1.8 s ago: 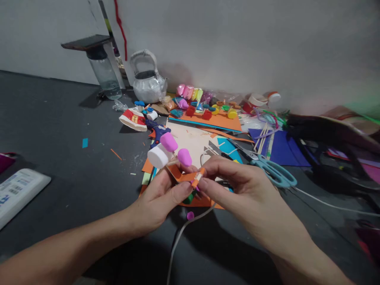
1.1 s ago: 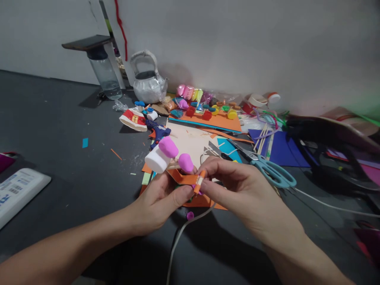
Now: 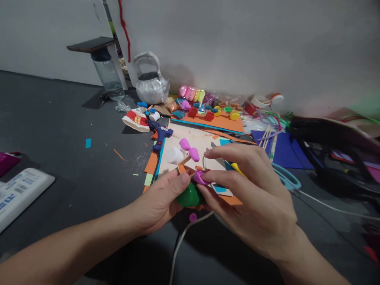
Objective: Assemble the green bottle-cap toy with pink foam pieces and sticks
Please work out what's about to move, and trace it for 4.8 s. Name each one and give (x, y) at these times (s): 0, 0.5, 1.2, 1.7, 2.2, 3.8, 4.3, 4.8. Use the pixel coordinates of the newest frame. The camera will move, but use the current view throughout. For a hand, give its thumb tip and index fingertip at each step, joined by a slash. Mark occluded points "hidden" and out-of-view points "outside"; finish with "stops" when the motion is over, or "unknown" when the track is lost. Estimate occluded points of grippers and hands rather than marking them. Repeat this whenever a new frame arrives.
bottle-cap toy with green and white wheels, pink pieces and orange handlebar: (188, 174) (182, 164) (183, 161) (184, 165) (188, 166) (184, 171) (184, 172) (181, 173)
yellow utility knife: (236, 168) (236, 168) (236, 168) (272, 159) (243, 186) (236, 188) (237, 187) (236, 193)
left hand: (193, 168)/(207, 171) (181, 154)/(195, 165) (182, 160)/(191, 160) (183, 158)/(197, 160) (184, 162)/(205, 161) (183, 166)/(209, 168) (183, 167)/(204, 171) (180, 167)/(188, 170)
right hand: (203, 179)/(202, 180) (235, 161)/(232, 151) (264, 170)/(264, 173) (263, 173)/(256, 166) (247, 195)/(238, 182) (241, 197)/(233, 181) (242, 198)/(235, 178) (242, 196)/(231, 186)

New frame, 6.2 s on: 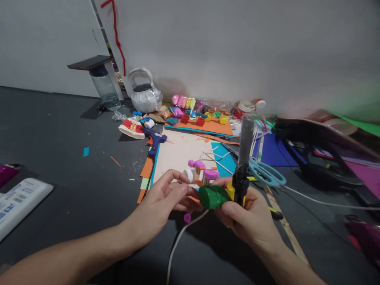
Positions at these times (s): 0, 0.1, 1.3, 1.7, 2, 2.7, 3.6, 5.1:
bottle-cap toy with green and white wheels, pink pieces and orange handlebar: (207, 182) (206, 185) (188, 178) (190, 181) (190, 180) (188, 177) (188, 177) (187, 181)
yellow utility knife: (239, 184) (238, 186) (235, 191) (237, 190) (236, 190) (233, 189) (239, 186) (237, 189)
left hand: (192, 182)/(193, 186) (192, 183)/(196, 181) (201, 203)/(197, 179) (202, 207)/(201, 185) (203, 206)/(202, 182) (199, 196)/(200, 174) (198, 196)/(198, 180) (189, 185)/(195, 188)
right hand: (217, 202)/(211, 191) (217, 204)/(210, 193) (244, 196)/(233, 185) (244, 192)/(230, 182) (244, 192)/(233, 181) (243, 190)/(235, 180) (245, 187)/(240, 178) (243, 192)/(236, 179)

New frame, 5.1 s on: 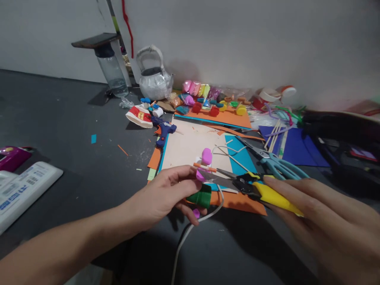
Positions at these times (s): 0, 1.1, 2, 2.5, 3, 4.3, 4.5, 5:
bottle-cap toy with green and white wheels, pink pieces and orange handlebar: (202, 177) (208, 176) (215, 190) (215, 192) (216, 192) (201, 189) (201, 189) (200, 185)
yellow utility knife: (264, 192) (266, 164) (250, 174) stops
left hand: (206, 182)/(211, 186) (212, 192)/(223, 182) (211, 186)/(225, 199) (212, 187)/(215, 214) (216, 193)/(228, 197) (201, 187)/(195, 188) (202, 186)/(194, 187) (201, 185)/(192, 186)
right hand: (268, 194)/(263, 179) (264, 171)/(268, 160) (235, 198)/(224, 189) (222, 196)/(216, 190) (225, 198)/(220, 193) (205, 193)/(206, 194) stops

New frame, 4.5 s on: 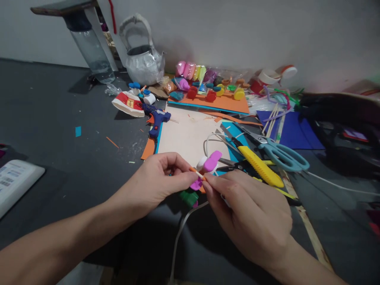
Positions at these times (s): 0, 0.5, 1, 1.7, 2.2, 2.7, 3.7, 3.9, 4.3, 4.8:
bottle-cap toy with green and white wheels, pink pieces and orange handlebar: (199, 179) (199, 175) (203, 173) (210, 179) (211, 181) (211, 181) (214, 183) (214, 184) (214, 186) (214, 180)
left hand: (200, 176)/(192, 178) (199, 175)/(189, 177) (204, 167)/(198, 158) (219, 213)/(219, 177) (220, 213)/(219, 179) (217, 212)/(219, 180) (219, 215)/(220, 181) (219, 216)/(215, 184) (218, 217)/(217, 190) (221, 212)/(218, 179)
right hand: (205, 181)/(206, 186) (203, 180)/(203, 186) (213, 176)/(213, 179) (228, 183)/(217, 177) (227, 181)/(223, 181) (230, 184)/(224, 186) (228, 186)/(225, 171) (227, 186)/(225, 174) (226, 186)/(228, 186) (245, 180)/(236, 169)

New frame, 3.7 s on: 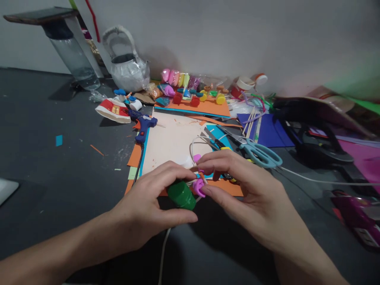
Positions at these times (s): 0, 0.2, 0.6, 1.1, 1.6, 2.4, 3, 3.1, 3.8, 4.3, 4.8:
left hand: (198, 214)/(198, 182) (198, 215)/(194, 185) (197, 216)/(196, 190) (199, 211)/(196, 179) (197, 211)/(200, 183) (199, 214)/(202, 186) (199, 215)/(204, 187) (200, 216)/(204, 187) (196, 211)/(200, 173) (194, 209)/(201, 174) (195, 209)/(196, 172)
right hand: (203, 186)/(199, 172) (203, 186)/(200, 175) (203, 186)/(204, 185) (217, 179)/(208, 170) (205, 181)/(205, 181) (208, 182)/(205, 182) (206, 183)/(206, 188) (205, 183)/(206, 190) (209, 190)/(208, 173) (206, 180)/(206, 177) (211, 179)/(201, 174)

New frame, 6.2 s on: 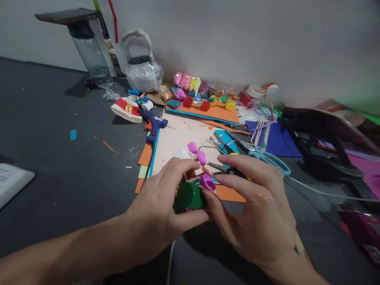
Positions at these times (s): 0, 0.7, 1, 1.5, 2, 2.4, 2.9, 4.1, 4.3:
bottle-cap toy with green and white wheels, pink pieces and orange handlebar: (195, 178) (204, 170) (197, 159) (192, 155) (203, 181) (192, 175) (200, 177) (203, 175) (204, 178)
yellow utility knife: (234, 155) (234, 155) (234, 155) (250, 170) (274, 160) (304, 182) (269, 186) stops
left hand: (209, 207)/(201, 168) (205, 174)/(204, 160) (206, 168)/(194, 146) (202, 172)/(189, 143) (216, 226)/(198, 144) unknown
right hand: (208, 188)/(214, 177) (219, 188)/(228, 171) (284, 165)/(278, 165) (275, 190)/(273, 185) (284, 176)/(274, 165) (338, 189)/(336, 179) (284, 186)/(278, 177) (285, 193)/(281, 179) (284, 193)/(282, 180)

